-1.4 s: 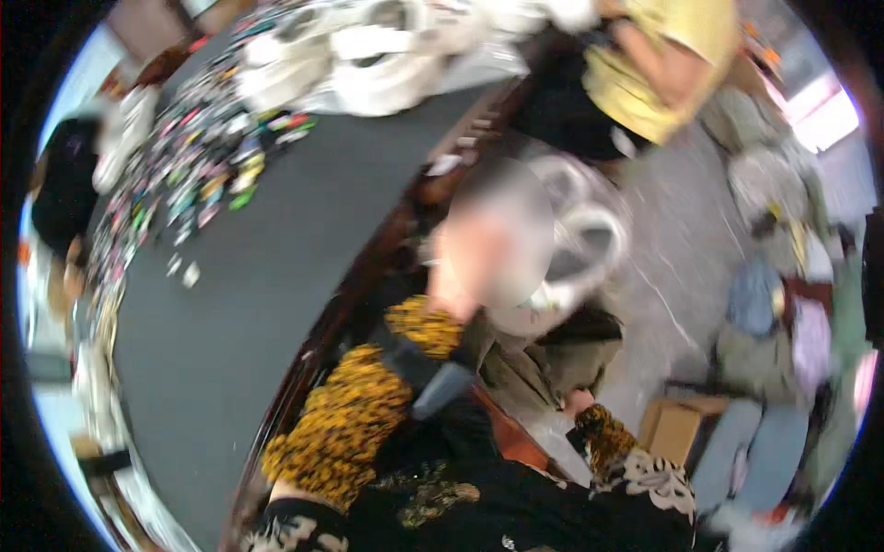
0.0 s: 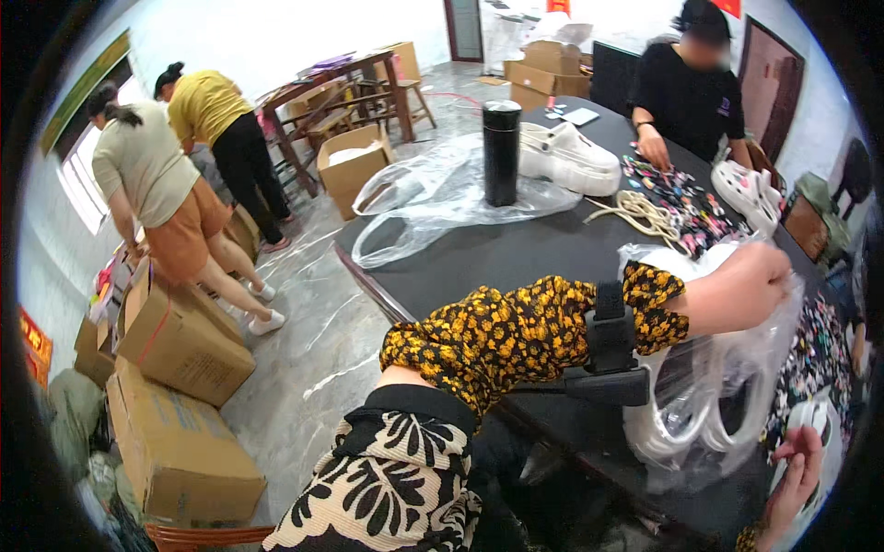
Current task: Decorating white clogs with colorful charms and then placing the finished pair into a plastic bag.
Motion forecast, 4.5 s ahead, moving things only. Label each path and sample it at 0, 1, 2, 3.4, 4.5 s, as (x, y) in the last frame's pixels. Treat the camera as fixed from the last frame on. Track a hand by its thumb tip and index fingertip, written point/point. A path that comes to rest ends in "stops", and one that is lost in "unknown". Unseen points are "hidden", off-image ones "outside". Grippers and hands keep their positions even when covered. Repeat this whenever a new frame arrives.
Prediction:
pair of white clogs in a clear plastic bag: (707, 370) (669, 335) (668, 333) (673, 334) (671, 343)
left hand: (777, 291)/(771, 293) (613, 254)/(609, 257) (604, 261)/(594, 256) (648, 281)/(643, 262) (631, 261)/(624, 256)
right hand: (800, 453)/(805, 425) (709, 393)/(711, 367) (709, 388)/(712, 362) (745, 388)/(752, 362) (752, 389)/(758, 372)

